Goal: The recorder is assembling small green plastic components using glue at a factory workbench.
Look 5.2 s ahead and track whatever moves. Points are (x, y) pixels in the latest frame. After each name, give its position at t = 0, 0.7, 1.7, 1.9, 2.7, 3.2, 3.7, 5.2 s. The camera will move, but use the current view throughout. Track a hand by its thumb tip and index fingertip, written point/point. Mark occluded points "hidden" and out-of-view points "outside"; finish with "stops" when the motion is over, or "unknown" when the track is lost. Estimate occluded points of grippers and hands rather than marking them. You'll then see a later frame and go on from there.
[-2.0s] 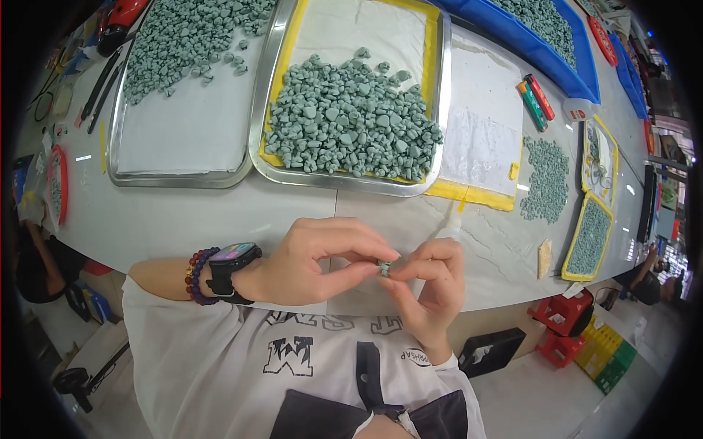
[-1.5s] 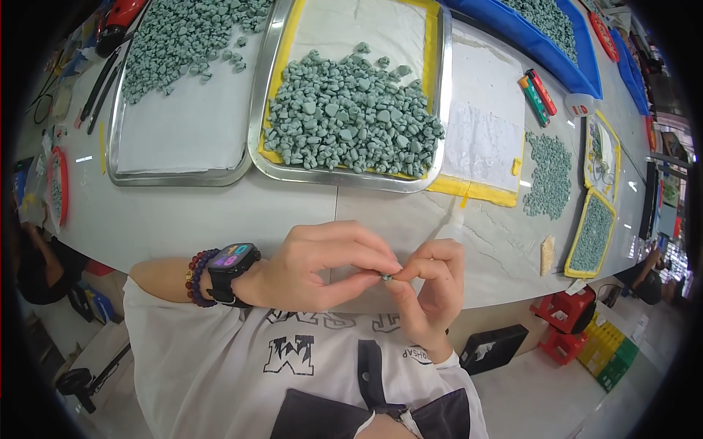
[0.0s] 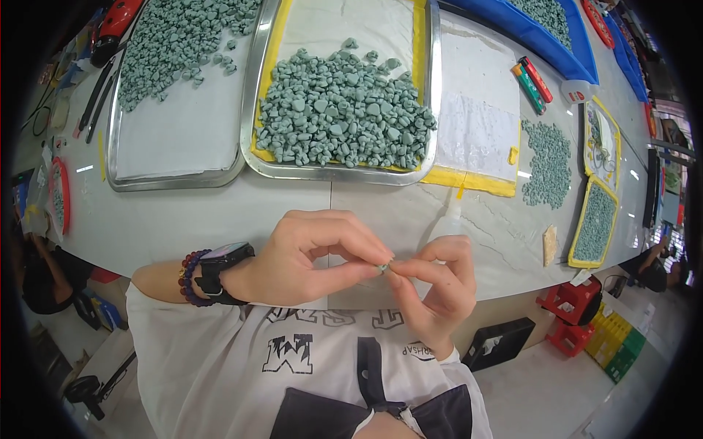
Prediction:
glue bottle with yellow nozzle: (448, 225) (448, 225) (448, 225) (448, 225) (448, 225) (448, 225) (448, 225) (458, 293)
small green plastic component: (383, 268) (359, 270) (379, 273) (399, 264) (164, 114) stops
left hand: (366, 273)/(378, 264) (355, 281)/(364, 262) (355, 280)/(374, 271) (375, 275)/(396, 266) (223, 110)/(227, 86) (340, 44)/(347, 34) (316, 60)/(332, 51) (372, 241)/(393, 223)
right hand: (391, 276)/(398, 266) (399, 307)/(413, 290) (385, 283)/(395, 272) (398, 274)/(411, 262) (420, 276)/(429, 253) (452, 309)/(465, 278) (468, 255)/(500, 215) (460, 342)/(428, 270)

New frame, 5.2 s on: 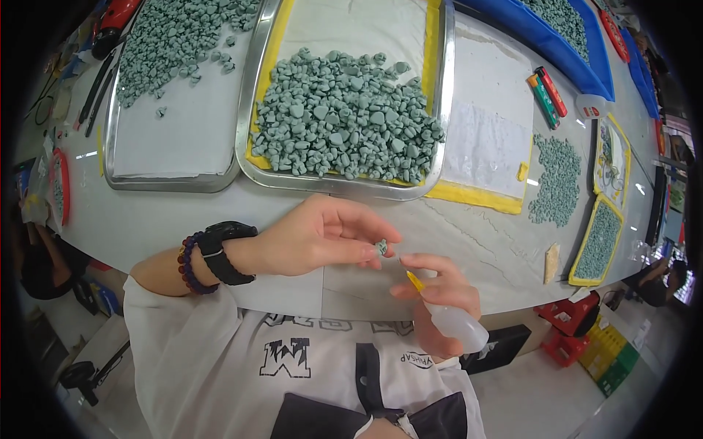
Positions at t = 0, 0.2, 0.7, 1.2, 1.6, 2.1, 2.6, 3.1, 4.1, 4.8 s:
glue bottle with yellow nozzle: (453, 322) (448, 317) (445, 314) (446, 314) (447, 312) (453, 254) stops
left hand: (369, 256)/(392, 238) (372, 257)/(394, 238) (370, 263)/(392, 241) (370, 264)/(392, 242) (372, 261)/(392, 240) (364, 259)/(384, 239) (364, 261)/(384, 245) (369, 261)/(384, 237) (367, 253)/(379, 235) (358, 258)/(374, 249)
right hand: (451, 366)/(425, 291) (452, 353)/(412, 280) (440, 333)/(409, 280) (444, 334)/(410, 281) (443, 332)/(413, 279) (468, 249)/(469, 239) (546, 190)/(549, 185) (396, 265)/(399, 260) (393, 269)/(389, 252) (390, 267)/(394, 254)

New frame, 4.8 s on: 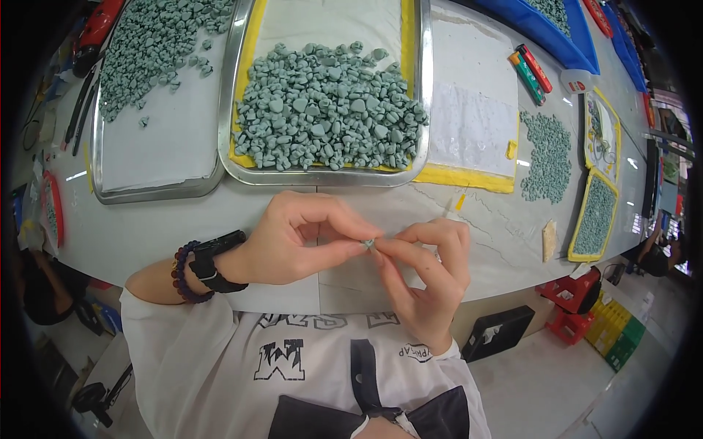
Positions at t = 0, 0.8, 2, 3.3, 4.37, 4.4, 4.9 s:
glue bottle with yellow nozzle: (448, 224) (448, 224) (441, 254) (446, 290) (464, 272) (458, 264) (457, 227)
small green plastic component: (369, 244) (368, 246) (176, 126) stops
left hand: (351, 249)/(365, 238) (347, 249)/(362, 243) (366, 249)/(385, 230) unknown
right hand: (383, 255)/(386, 241) (378, 255)/(384, 246) (397, 286)/(436, 231) (441, 306)/(409, 260) (437, 273)/(443, 244) (440, 258)/(446, 234) (546, 171)/(550, 165)

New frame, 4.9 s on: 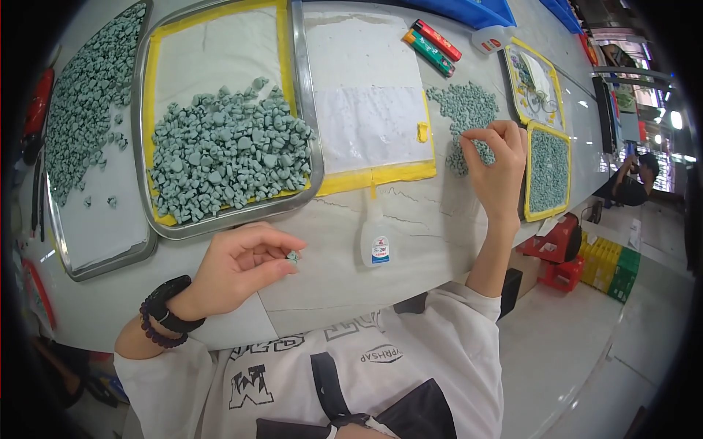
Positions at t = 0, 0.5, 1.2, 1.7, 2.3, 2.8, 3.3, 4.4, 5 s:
small green plastic component: (293, 257) (297, 267) (304, 281) (302, 271) (298, 261) stops
right hand: (472, 143)/(475, 135) (463, 175)/(466, 167) (331, 272)/(326, 266) (323, 265)/(318, 259) (311, 270)/(309, 263) (307, 267)/(308, 260) (307, 264)/(306, 257) (308, 268)/(309, 261) (306, 272)/(306, 261)

